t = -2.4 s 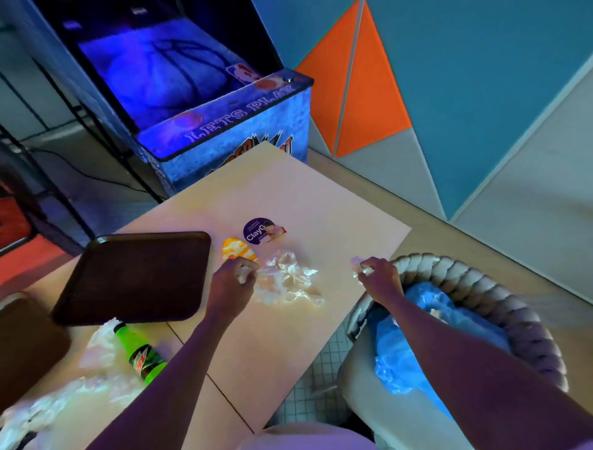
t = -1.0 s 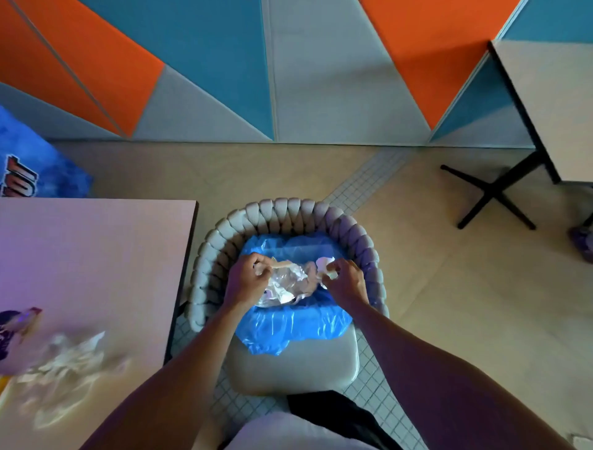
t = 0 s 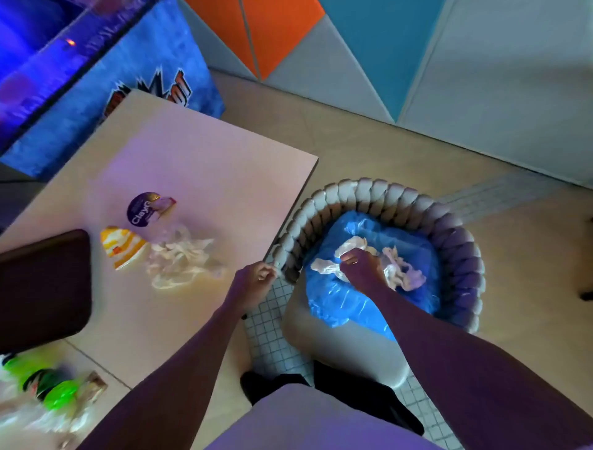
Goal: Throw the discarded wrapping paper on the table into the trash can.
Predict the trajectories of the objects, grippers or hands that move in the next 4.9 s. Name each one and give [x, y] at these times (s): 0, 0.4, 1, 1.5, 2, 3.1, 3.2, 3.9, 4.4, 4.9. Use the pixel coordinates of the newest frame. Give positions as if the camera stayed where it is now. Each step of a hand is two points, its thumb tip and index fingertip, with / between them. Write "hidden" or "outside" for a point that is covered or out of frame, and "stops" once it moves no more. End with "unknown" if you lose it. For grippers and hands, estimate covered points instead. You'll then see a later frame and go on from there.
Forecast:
large crumpled white paper: [174, 263] [174, 263] [174, 263] [176, 260] [161, 275] [186, 250] [197, 251] [324, 252] [376, 237] [403, 243]
crumpled white tissue: [179, 241] [179, 241] [179, 241] [179, 241] [179, 241] [217, 241] [218, 240] [208, 237] [293, 217] [368, 216]
left hand: [274, 274]/[276, 272] [187, 302]/[191, 301] [126, 300]/[131, 294] [120, 328]/[122, 323] [105, 350]/[107, 345] [182, 288]/[185, 254] [187, 287]/[194, 268] [188, 266]/[180, 244] [304, 212]/[295, 207] [385, 216]/[371, 214]
right hand: [347, 267]/[344, 262] [265, 274]/[262, 269] [186, 274]/[190, 265] [162, 282]/[186, 248] [161, 287]/[167, 276] [172, 269]/[170, 259] [188, 269]/[189, 258] [324, 254]/[332, 248] [397, 243]/[401, 235] [427, 253]/[429, 248]

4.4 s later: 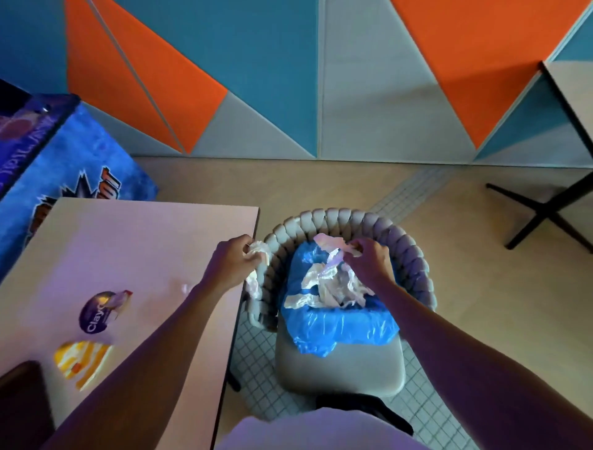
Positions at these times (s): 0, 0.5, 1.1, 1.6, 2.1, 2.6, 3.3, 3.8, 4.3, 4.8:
large crumpled white paper: [332, 257] [355, 255] [354, 280] [355, 278] stops
crumpled white tissue: [256, 264] [320, 242] [327, 273] [313, 274] stops
twisted white tissue strip: [186, 289] [186, 289] [186, 289] [186, 289] [186, 289] [186, 289] [186, 289] [179, 315] [186, 318] [217, 296]
small red and white sachet: [119, 301] [119, 301] [119, 301] [119, 301] [119, 301] [119, 301] [119, 301] [127, 295] [133, 299] [172, 286]
left hand: [263, 256]/[253, 254] [330, 237]/[319, 240] [332, 279]/[330, 261] [304, 295]/[290, 291] [331, 297]/[326, 292] [225, 301]/[224, 294] [105, 331]/[87, 315] [112, 320]/[114, 294] [114, 316]/[118, 301] [155, 304]/[152, 286]
right hand: [347, 256]/[348, 249] [373, 256]/[374, 252] [364, 278]/[368, 270] [368, 271]/[367, 266] [360, 282]/[357, 278] [284, 275]/[287, 259] [156, 328]/[163, 292] [166, 328]/[166, 301] [183, 320]/[176, 316] [212, 299]/[207, 295]

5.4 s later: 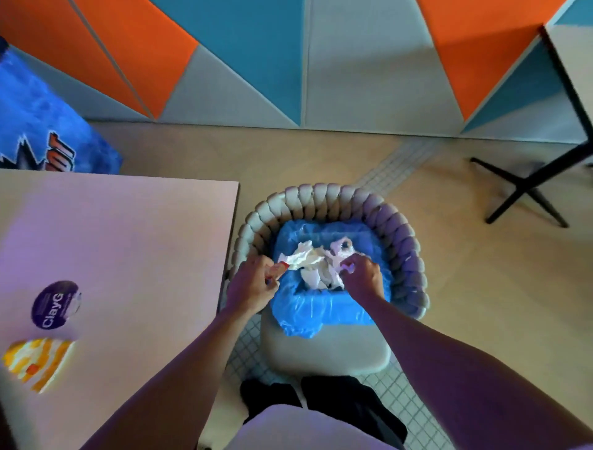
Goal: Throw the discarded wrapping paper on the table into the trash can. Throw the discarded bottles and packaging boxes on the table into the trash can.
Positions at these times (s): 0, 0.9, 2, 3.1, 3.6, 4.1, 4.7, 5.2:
yellow striped paper wrapper: [39, 362] [39, 362] [39, 362] [39, 362] [39, 362] [37, 365] [38, 395] [55, 443]
twisted white tissue strip: [348, 267] [365, 258] hidden hidden hidden hidden hidden hidden
small red and white sachet: [279, 269] [322, 262] stops
left hand: [276, 281]/[273, 269] [296, 297]/[289, 291] outside outside outside outside outside outside
right hand: [345, 271]/[344, 267] [365, 264]/[362, 258] outside [35, 436]/[42, 423] [0, 384]/[9, 354] [10, 393]/[4, 353] [15, 394]/[11, 379] [41, 442]/[45, 413]

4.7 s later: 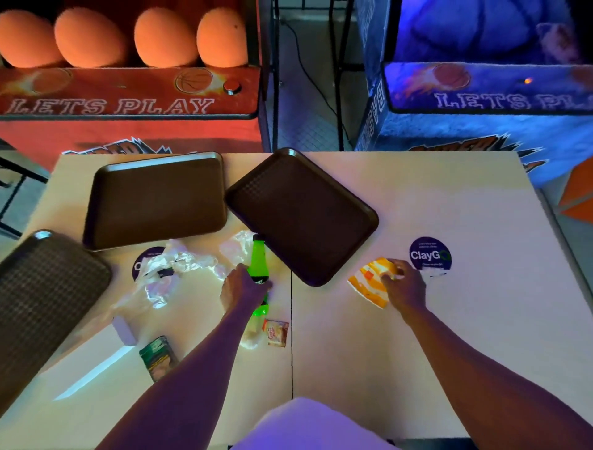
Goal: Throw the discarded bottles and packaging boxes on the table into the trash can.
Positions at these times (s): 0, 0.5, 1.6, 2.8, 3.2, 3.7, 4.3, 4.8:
green soda bottle: [258, 274] [285, 266] outside outside stops
yellow striped paper wrapper: [374, 281] [376, 332] outside outside outside stops
left hand: [272, 281]/[249, 276] [287, 295]/[272, 269] outside outside outside [373, 417]/[360, 394] [225, 366]/[222, 354] [171, 370]/[169, 359]
right hand: [385, 274]/[390, 264] [386, 340]/[401, 330] outside outside outside outside/[457, 442] [306, 367]/[319, 351] [260, 363]/[268, 352]

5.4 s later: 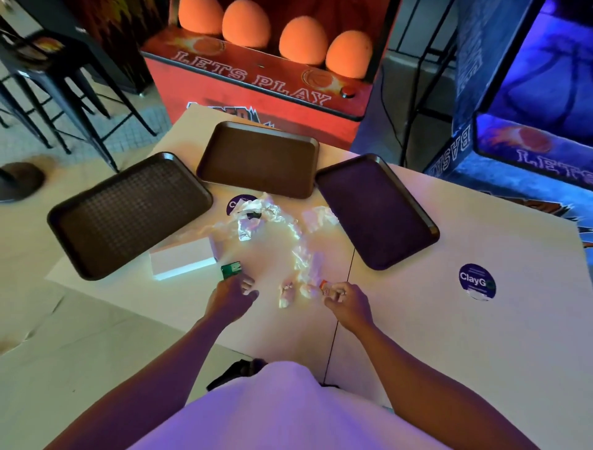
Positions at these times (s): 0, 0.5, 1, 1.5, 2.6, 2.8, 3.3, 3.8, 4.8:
small square condiment sachet: [328, 289] [322, 289] [319, 293] [318, 311] [331, 315] [336, 330] [396, 421] outside outside
white tissue wad: [247, 228] [247, 228] [247, 228] [247, 228] [266, 236] [279, 255] [371, 330] outside outside
left hand: [257, 293]/[253, 285] [251, 303]/[246, 296] [228, 268]/[227, 263] [236, 243]/[236, 233] [265, 249]/[268, 231] [277, 270]/[281, 252] [374, 353]/[379, 328] outside outside
right hand: [326, 300]/[333, 298] [307, 293]/[333, 284] [306, 291]/[321, 289] [298, 310]/[307, 304] [308, 305]/[322, 309] [316, 321]/[330, 326] [409, 429]/[417, 435] outside outside

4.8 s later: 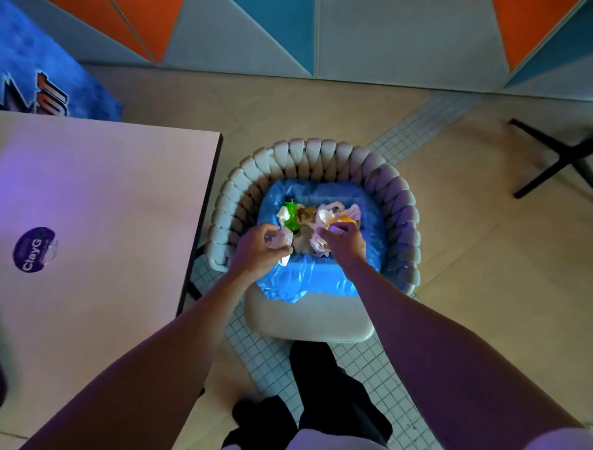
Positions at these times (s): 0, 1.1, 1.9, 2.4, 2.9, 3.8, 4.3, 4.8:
white tissue wad: [281, 241] [274, 259] hidden hidden hidden hidden hidden hidden
left hand: [292, 248]/[280, 231] [216, 280]/[213, 275] outside outside outside outside outside outside
right hand: [320, 228]/[333, 227] [288, 252]/[285, 257] [100, 404]/[117, 391] outside outside outside outside outside

